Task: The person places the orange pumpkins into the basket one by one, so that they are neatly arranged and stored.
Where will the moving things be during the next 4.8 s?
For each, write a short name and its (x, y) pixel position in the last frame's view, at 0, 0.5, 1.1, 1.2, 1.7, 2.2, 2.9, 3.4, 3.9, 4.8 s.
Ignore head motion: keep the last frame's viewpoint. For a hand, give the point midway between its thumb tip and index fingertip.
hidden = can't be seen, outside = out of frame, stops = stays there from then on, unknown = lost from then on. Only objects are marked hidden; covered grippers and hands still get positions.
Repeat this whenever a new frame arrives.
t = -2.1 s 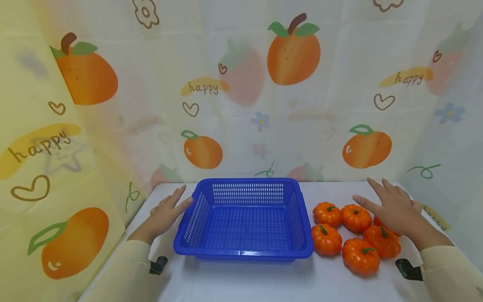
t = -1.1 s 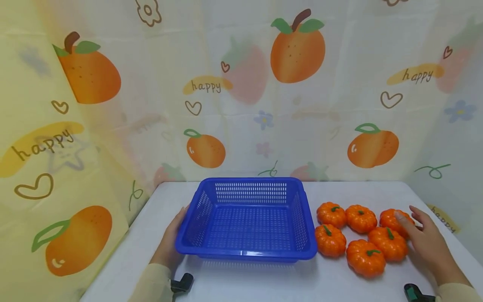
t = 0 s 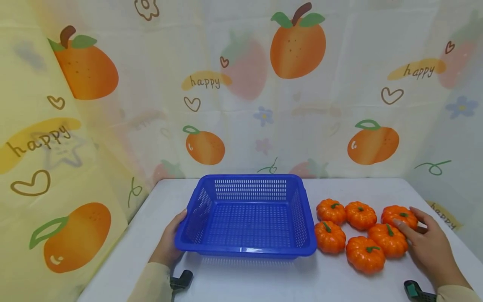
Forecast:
small orange pumpkin: (399, 219) (404, 218) (406, 210) (407, 210) (391, 201) (362, 198) (329, 201) (310, 201) (296, 202) (264, 210)
right hand: (400, 211) (406, 211) (408, 205) (409, 204) (392, 195) (360, 191) (327, 196) (307, 197) (291, 199) (259, 207)

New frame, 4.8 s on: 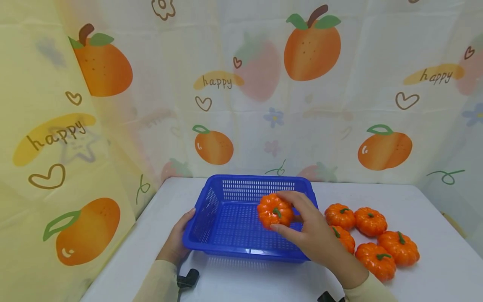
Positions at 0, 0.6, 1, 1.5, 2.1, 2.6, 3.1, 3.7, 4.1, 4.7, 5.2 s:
small orange pumpkin: (275, 211) (253, 205) (244, 197) (236, 190) (233, 178) (229, 178) (226, 191) (231, 203) stops
right hand: (268, 209) (247, 201) (238, 193) (230, 184) (227, 173) (223, 173) (220, 186) (224, 199) (225, 199) (225, 194) (221, 189)

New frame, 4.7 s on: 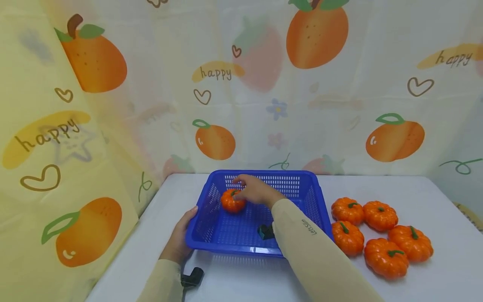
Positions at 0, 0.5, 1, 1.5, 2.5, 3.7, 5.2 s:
right hand: (228, 190) (223, 185) (231, 183) (244, 183) (268, 186) (314, 188) (373, 198)

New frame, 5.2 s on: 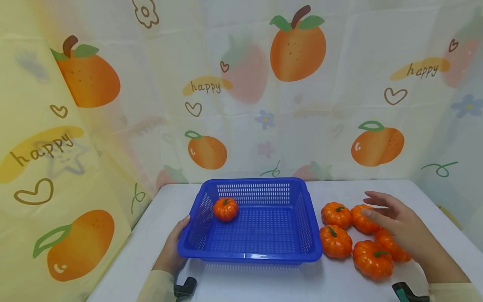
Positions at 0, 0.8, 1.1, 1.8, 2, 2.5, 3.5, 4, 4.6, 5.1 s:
small orange pumpkin: (393, 245) (393, 245) (393, 245) (393, 245) (395, 244) (394, 243) (398, 237) (401, 229) (378, 221) (352, 224)
right hand: (358, 201) (386, 205) (387, 211) (384, 222) (385, 224) (385, 227) (391, 218) (396, 211) (371, 206) (341, 207)

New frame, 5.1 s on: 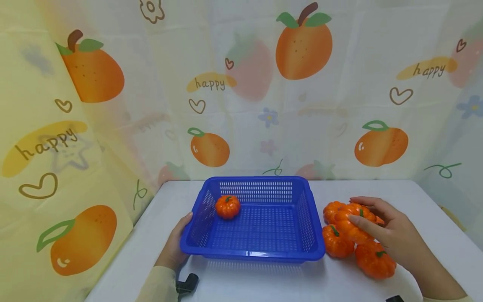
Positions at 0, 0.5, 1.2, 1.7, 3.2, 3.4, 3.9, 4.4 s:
small orange pumpkin: (356, 223) (332, 217) (291, 224) (275, 227) (240, 233) (231, 233) (221, 234) (215, 235)
right hand: (345, 206) (322, 200) (279, 210) (263, 213) (226, 225) (220, 225) (212, 227) (209, 227)

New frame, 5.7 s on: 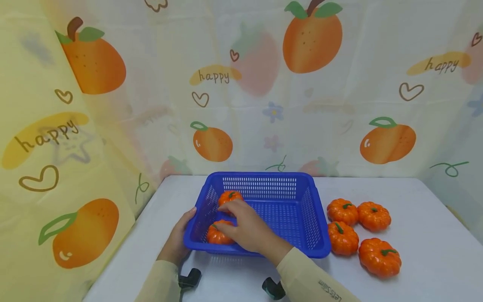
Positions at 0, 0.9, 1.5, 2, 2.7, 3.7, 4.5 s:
right hand: (212, 217) (236, 218) (248, 217) (262, 216) (289, 209) (332, 205) (356, 216)

